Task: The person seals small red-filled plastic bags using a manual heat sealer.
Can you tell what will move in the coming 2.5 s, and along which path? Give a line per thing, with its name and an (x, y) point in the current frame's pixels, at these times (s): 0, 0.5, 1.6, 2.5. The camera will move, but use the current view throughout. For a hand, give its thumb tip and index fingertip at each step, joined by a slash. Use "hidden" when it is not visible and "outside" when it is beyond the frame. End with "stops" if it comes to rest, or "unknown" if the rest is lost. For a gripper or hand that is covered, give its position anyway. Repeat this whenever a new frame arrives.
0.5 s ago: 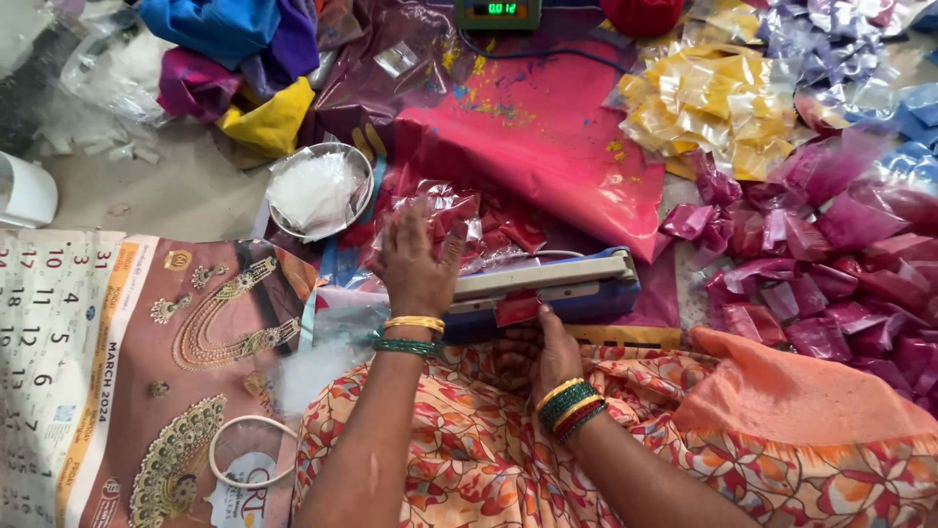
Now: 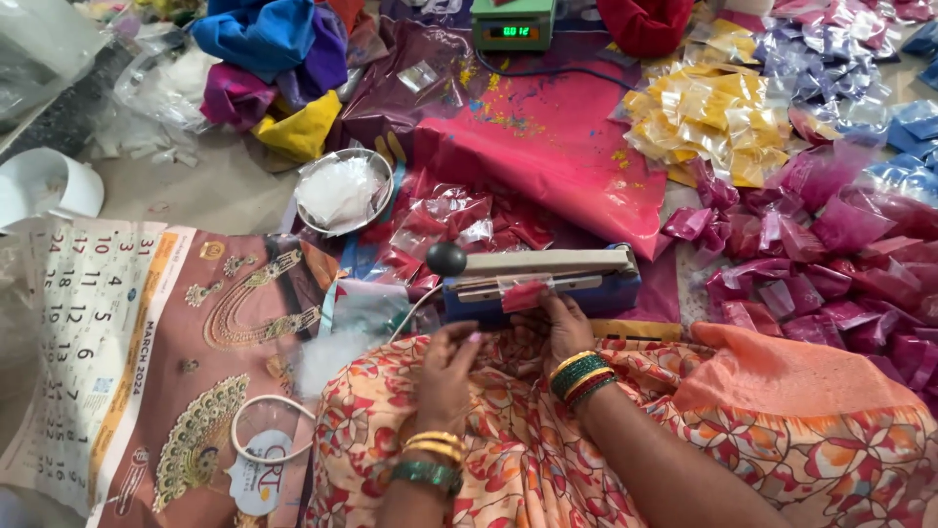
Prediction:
small red-filled plastic bag: (523, 293) (497, 332) (509, 335) (507, 336)
right hand: (545, 290)/(538, 290) (520, 325)/(515, 320) (539, 313)/(539, 311) (526, 322)/(523, 319)

